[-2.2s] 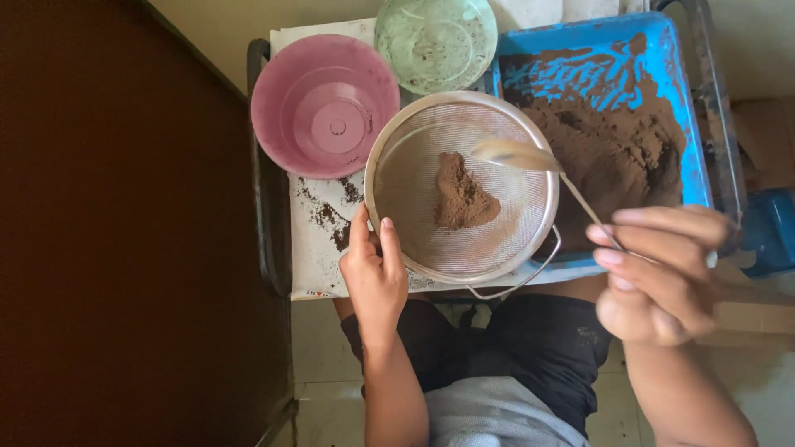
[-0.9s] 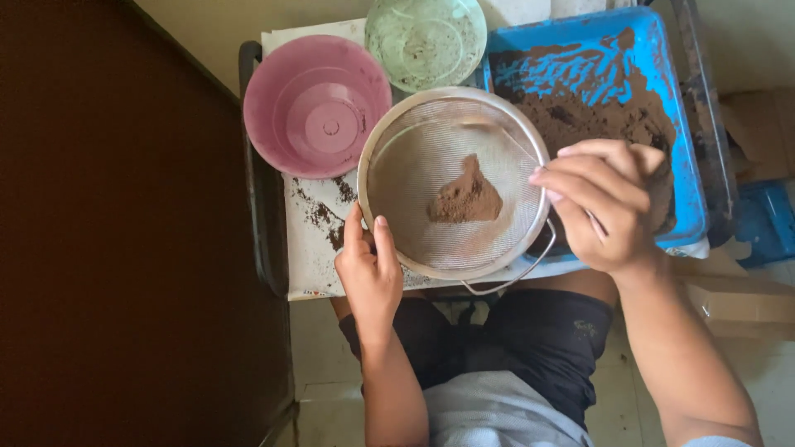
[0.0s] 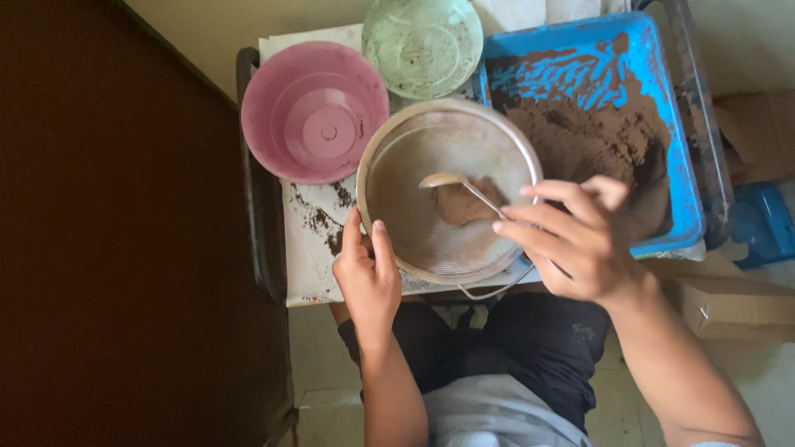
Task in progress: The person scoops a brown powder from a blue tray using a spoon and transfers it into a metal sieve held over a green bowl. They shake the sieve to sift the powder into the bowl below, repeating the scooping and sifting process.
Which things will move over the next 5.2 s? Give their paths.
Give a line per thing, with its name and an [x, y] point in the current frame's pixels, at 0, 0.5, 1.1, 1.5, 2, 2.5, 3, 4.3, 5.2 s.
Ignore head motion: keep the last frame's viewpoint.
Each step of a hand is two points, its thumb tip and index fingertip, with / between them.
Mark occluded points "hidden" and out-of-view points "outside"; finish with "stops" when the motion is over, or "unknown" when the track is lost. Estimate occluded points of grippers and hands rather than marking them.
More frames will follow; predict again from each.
round metal mesh sieve: [450, 191] [444, 180] [444, 173] [442, 172] [424, 175] [431, 177] [443, 179] [462, 185] [445, 211]
metal spoon: [484, 201] [668, 199] [596, 216] [583, 221] [713, 160] [682, 101] [665, 121] [642, 121] [642, 121]
left hand: [377, 228]/[360, 205] [366, 228]/[355, 204] [369, 230]/[356, 208] [369, 229]/[349, 211] [359, 230]/[343, 208] [364, 227]/[345, 207] [370, 227]/[349, 205] [325, 286]/[287, 210] [331, 270]/[301, 202]
right hand: [526, 228]/[497, 229] [703, 251]/[698, 241] [631, 252]/[607, 245] [614, 258]/[599, 243] [737, 199]/[723, 186] [720, 115]/[704, 106] [702, 138]/[735, 107] [530, 229]/[531, 193] [514, 236]/[518, 196]

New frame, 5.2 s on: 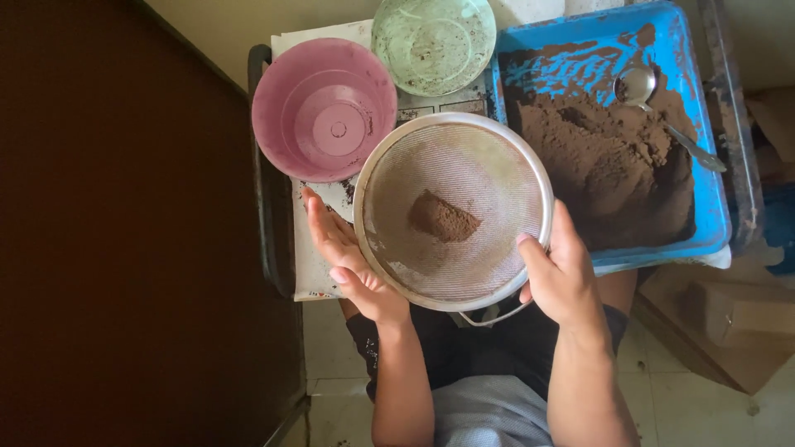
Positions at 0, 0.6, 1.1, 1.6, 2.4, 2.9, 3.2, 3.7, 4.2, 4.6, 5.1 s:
round metal mesh sieve: [453, 211] [472, 201] [470, 207] [468, 179] [460, 201] [485, 173] [460, 204] [456, 211] [460, 214] [485, 180] [489, 180]
left hand: [332, 271]/[306, 202] [335, 242]/[318, 196] [374, 229]/[370, 207] [358, 231]/[363, 214] [317, 286]/[287, 201] [315, 288]/[288, 205] [322, 284]/[296, 202] [320, 288]/[293, 203] [325, 295]/[296, 209] [321, 297]/[291, 211] [325, 287]/[297, 206]
right hand: [524, 238]/[529, 197] [545, 229]/[545, 199] [547, 230]/[549, 196] [538, 214]/[576, 176] [534, 232]/[564, 189] [547, 226]/[583, 186] [535, 240]/[557, 199] [528, 239]/[555, 195] [537, 246]/[561, 204] [548, 233]/[584, 196] [553, 231]/[588, 194]

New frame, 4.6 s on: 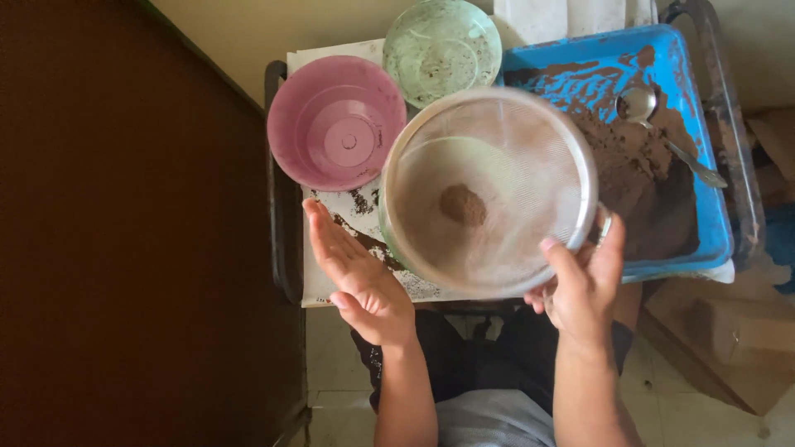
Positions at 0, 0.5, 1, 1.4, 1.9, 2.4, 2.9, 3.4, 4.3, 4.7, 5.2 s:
round metal mesh sieve: [489, 192] [493, 192] [475, 210] [484, 202] [493, 192] [470, 217] [480, 212] [466, 220] [468, 215] [478, 196] [490, 189]
left hand: [332, 300]/[305, 217] [336, 291]/[311, 214] [337, 300]/[309, 215] [342, 296]/[314, 213] [343, 293]/[318, 209] [348, 291]/[331, 201] [344, 288]/[321, 208] [353, 291]/[324, 207] [346, 292]/[322, 212] [424, 272]/[407, 278] [431, 266]/[410, 270]
right hand: [551, 244]/[586, 208] [556, 242]/[590, 207] [540, 256]/[566, 217] [549, 250]/[577, 212] [555, 247]/[590, 210] [540, 258]/[566, 218] [552, 248]/[576, 215] [538, 260]/[562, 221] [539, 252]/[560, 215] [540, 238]/[556, 212] [548, 231]/[567, 209]

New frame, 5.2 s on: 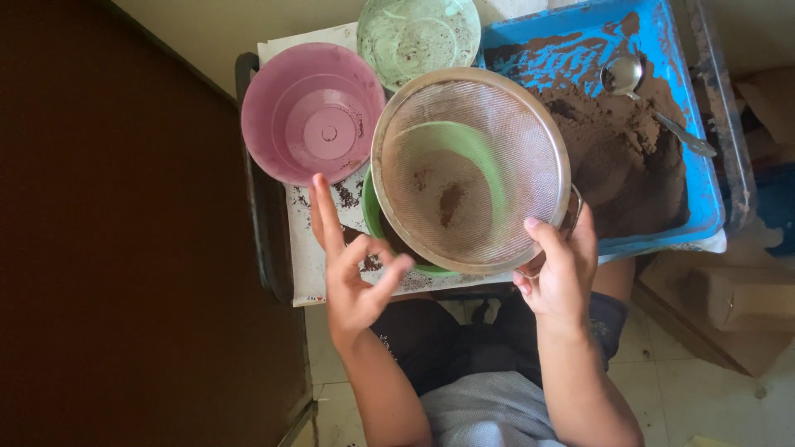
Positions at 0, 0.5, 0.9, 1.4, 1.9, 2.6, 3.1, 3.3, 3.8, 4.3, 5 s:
round metal mesh sieve: [471, 171] [471, 167] [448, 188] [455, 184] [479, 179] outside outside outside outside [696, 157] [724, 143]
left hand: [413, 255]/[392, 261] [419, 255]/[410, 263] [348, 278]/[295, 207] [327, 280]/[273, 215] [323, 301]/[262, 239] [335, 279]/[307, 217] [341, 280]/[312, 215] [341, 279]/[311, 218] [348, 280]/[318, 215] [406, 251]/[403, 219] [623, 262]/[612, 267]
right hand: [531, 211]/[551, 187] [531, 215]/[549, 191] [517, 243]/[546, 205] [521, 238]/[549, 202] [552, 232]/[589, 196] outside outside outside outside [766, 235]/outside [724, 239]/[735, 246]

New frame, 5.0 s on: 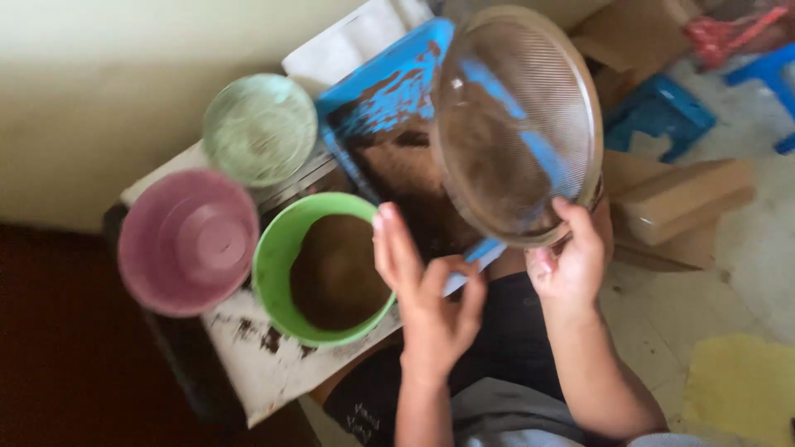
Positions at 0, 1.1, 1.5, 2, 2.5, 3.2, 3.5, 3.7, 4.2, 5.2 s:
round metal mesh sieve: [517, 127] [541, 132] [475, 159] [315, 274] [315, 273] [328, 275] [330, 275] stops
metal spoon: [485, 110] [485, 110] [485, 110] [485, 110] [485, 110] [486, 114] [487, 99] [475, 82] [410, 83] [432, 107]
left hand: [473, 264]/[469, 271] [506, 233]/[477, 174] [361, 283]/[327, 247] [223, 355]/[186, 316] [228, 340]/[207, 303] [263, 313]/[233, 294] [265, 312]/[234, 295] [266, 310]/[235, 294] stops
right hand: [557, 201]/[567, 203] [583, 195]/[611, 180] [539, 220]/[579, 188] [394, 291]/[404, 239] [394, 277]/[401, 225] [530, 147]/[530, 108] [532, 102]/[516, 88] [510, 80]/[503, 55] [424, 50]/[424, 24] [428, 103]/[423, 108]

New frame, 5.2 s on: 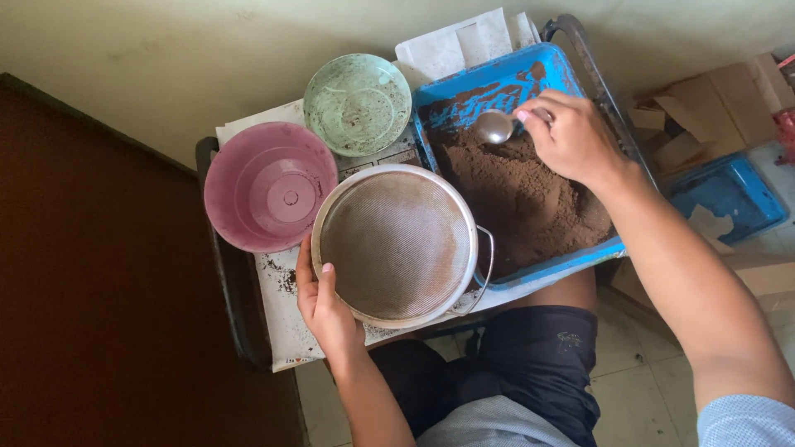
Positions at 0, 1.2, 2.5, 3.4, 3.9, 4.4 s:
metal spoon: [522, 122] [577, 116] [508, 146] [660, 155] [646, 152] [544, 165]
right hand: [525, 114]/[519, 118] [595, 113]/[579, 115] [546, 182]/[532, 170] [673, 167]/[658, 158] [671, 162]/[652, 158] [590, 203]/[570, 187]

